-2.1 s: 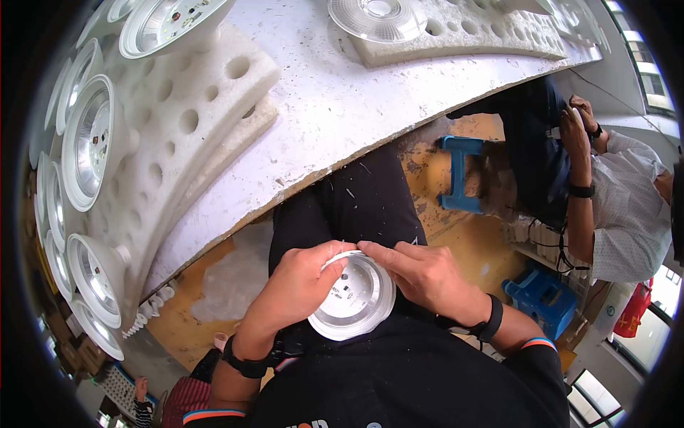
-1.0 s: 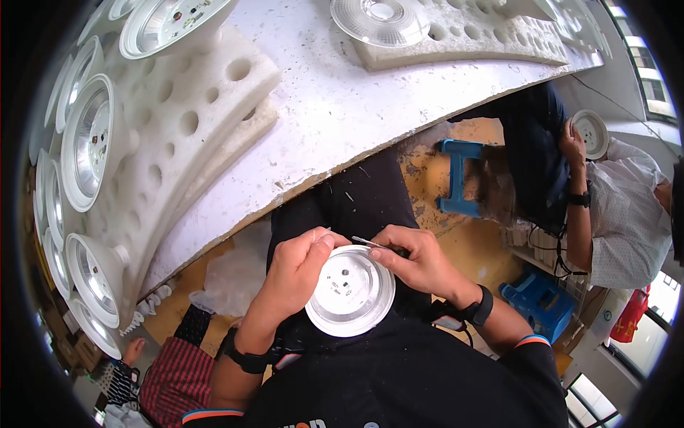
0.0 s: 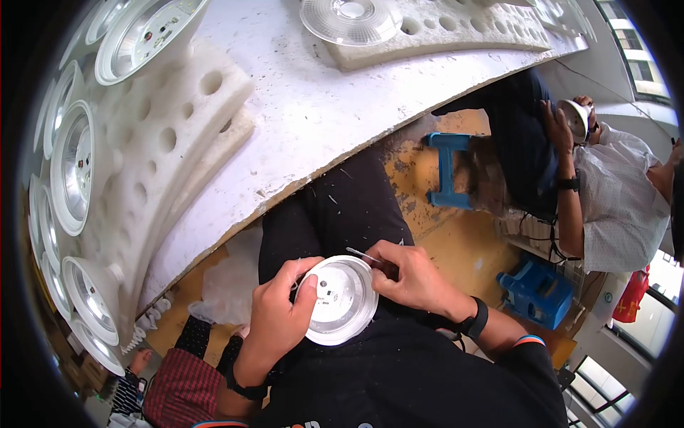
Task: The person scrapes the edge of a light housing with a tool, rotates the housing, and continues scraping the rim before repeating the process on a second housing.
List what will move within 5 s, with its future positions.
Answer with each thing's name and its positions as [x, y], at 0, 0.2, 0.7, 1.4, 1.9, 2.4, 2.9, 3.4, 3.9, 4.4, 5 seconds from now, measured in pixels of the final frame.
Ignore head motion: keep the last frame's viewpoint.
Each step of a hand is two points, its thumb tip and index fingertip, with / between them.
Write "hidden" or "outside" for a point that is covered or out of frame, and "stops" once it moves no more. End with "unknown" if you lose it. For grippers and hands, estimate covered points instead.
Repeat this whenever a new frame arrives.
round white light housing: [337, 300] [334, 302] [337, 301] [345, 294] [329, 294] [345, 290] [351, 289] [351, 288] [349, 286] [356, 273] [349, 258]
thin metal scraping blade: [364, 256] [365, 259] [358, 252] [343, 254] [340, 238] [369, 240] [351, 240] [360, 238] [369, 234] [361, 210] [365, 208]
left hand: [314, 278]/[317, 263] [312, 283]/[314, 264] [315, 276]/[318, 260] [344, 261]/[342, 249] [321, 266]/[332, 248] [332, 257]/[340, 243] [340, 254]/[345, 240] [339, 254]/[345, 241] [344, 252]/[345, 242] [353, 244]/[346, 235] [350, 239]/[345, 235]
right hand: [372, 274]/[366, 261] [372, 279]/[363, 263] [379, 274]/[358, 251] [353, 259]/[355, 256] [369, 255]/[345, 236] [395, 262]/[371, 243] [378, 261]/[351, 239] [384, 264]/[361, 237] [364, 248]/[359, 237] [362, 226]/[366, 228] [362, 229]/[358, 229]

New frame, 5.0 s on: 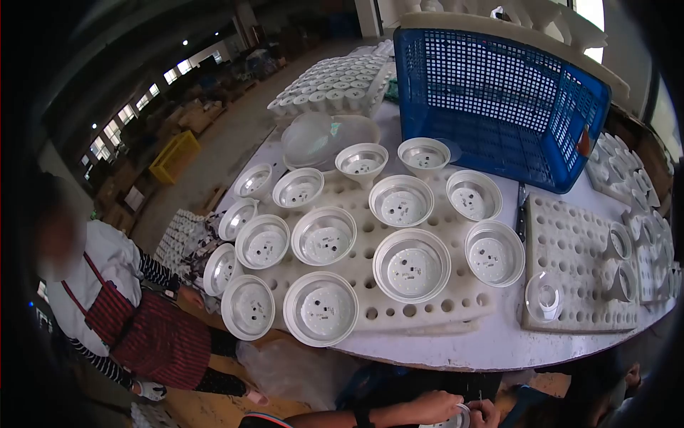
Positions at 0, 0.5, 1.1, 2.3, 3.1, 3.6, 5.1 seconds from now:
thin metal scraping blade: [481, 398] [472, 399] [482, 409] [478, 414] [477, 415] [468, 404] [478, 412]
right hand: [471, 407]/[467, 407] [470, 408]/[469, 408] [478, 414]/[478, 405] [482, 426]/[480, 413] [479, 427]/[478, 413] [472, 423]/[471, 408] [475, 419]/[479, 411]

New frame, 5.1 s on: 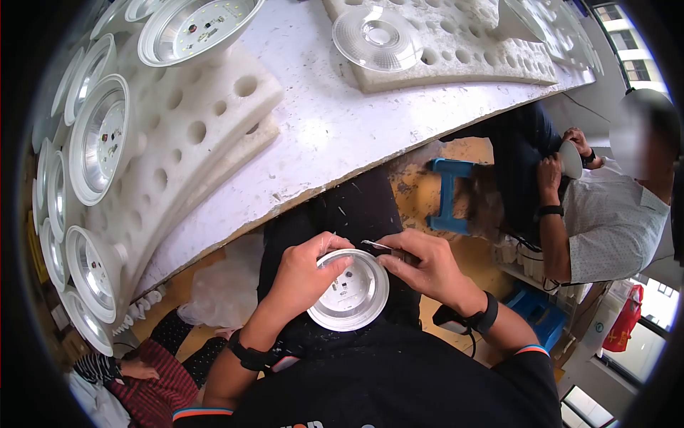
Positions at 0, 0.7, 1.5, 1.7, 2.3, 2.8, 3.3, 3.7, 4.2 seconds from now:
thin metal scraping blade: [379, 246] [375, 243] [383, 253] [358, 247] [383, 251] [376, 247] [373, 243] [369, 239] [373, 227]
left hand: [348, 261]/[347, 249] [344, 253]/[351, 244] [346, 260]/[354, 246] [339, 257]/[348, 245] [341, 260]/[351, 246] [347, 259]/[355, 247] [349, 262]/[350, 249] [348, 240]/[342, 248] [347, 241]/[358, 232]
right hand: [382, 260]/[380, 244] [387, 267]/[376, 245] [403, 273]/[385, 252] [381, 269]/[360, 246] [404, 268]/[386, 249] [396, 263]/[377, 248] [367, 256]/[364, 248] [365, 249]/[360, 248] [373, 235]/[363, 235]

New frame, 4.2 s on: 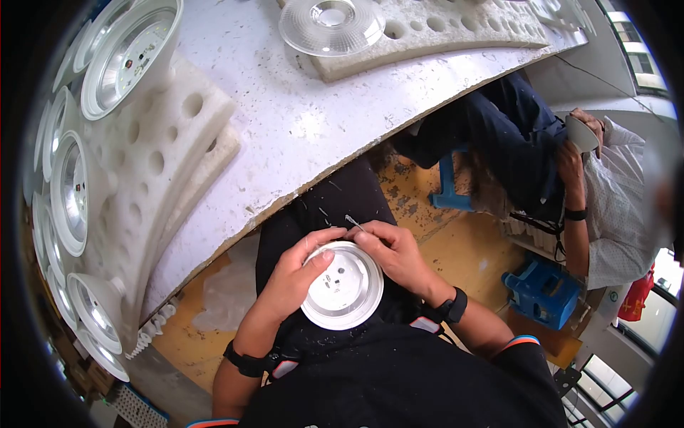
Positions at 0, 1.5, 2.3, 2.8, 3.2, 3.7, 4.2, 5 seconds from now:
round white light housing: [341, 285] [345, 286] [348, 291] [345, 296] [342, 294] [342, 292] [337, 283] [309, 319]
thin metal scraping blade: [358, 226] [363, 239] [361, 247] [336, 259] [329, 256] [354, 236] [358, 230] [304, 255]
left hand: [329, 247]/[342, 234] [329, 259]/[342, 244] [337, 261]/[346, 247] [339, 262]/[348, 245] [343, 265]/[343, 234] [339, 254]/[337, 249] [308, 234]/[324, 227] [272, 306]/[292, 261]
right hand: [358, 235]/[348, 235] [380, 257]/[364, 241] [388, 264]/[369, 246] [364, 271]/[327, 260] [353, 266]/[327, 255] [351, 259]/[349, 244] [352, 246]/[348, 243] [310, 284]/[304, 275]

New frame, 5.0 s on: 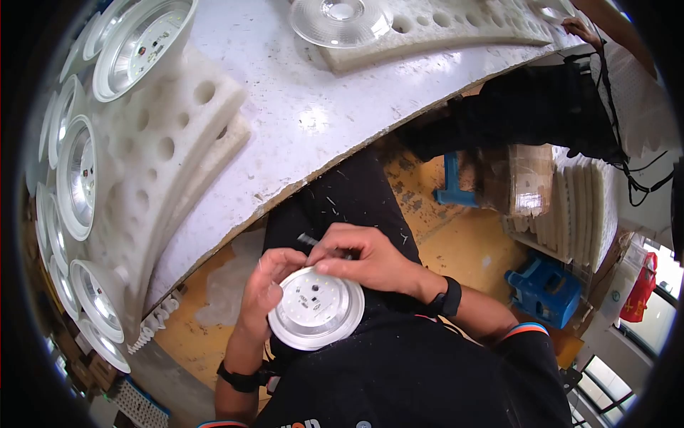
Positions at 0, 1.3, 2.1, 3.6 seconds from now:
thin metal scraping blade: [312, 242] [343, 270] [342, 262] [353, 280]
left hand: [279, 291]/[299, 248] [308, 298]/[321, 272] [307, 282]/[327, 264] [278, 308]/[287, 271]
right hand: [318, 271]/[312, 261] [380, 295]/[356, 270] [382, 274]/[347, 256] [364, 300]/[351, 275]

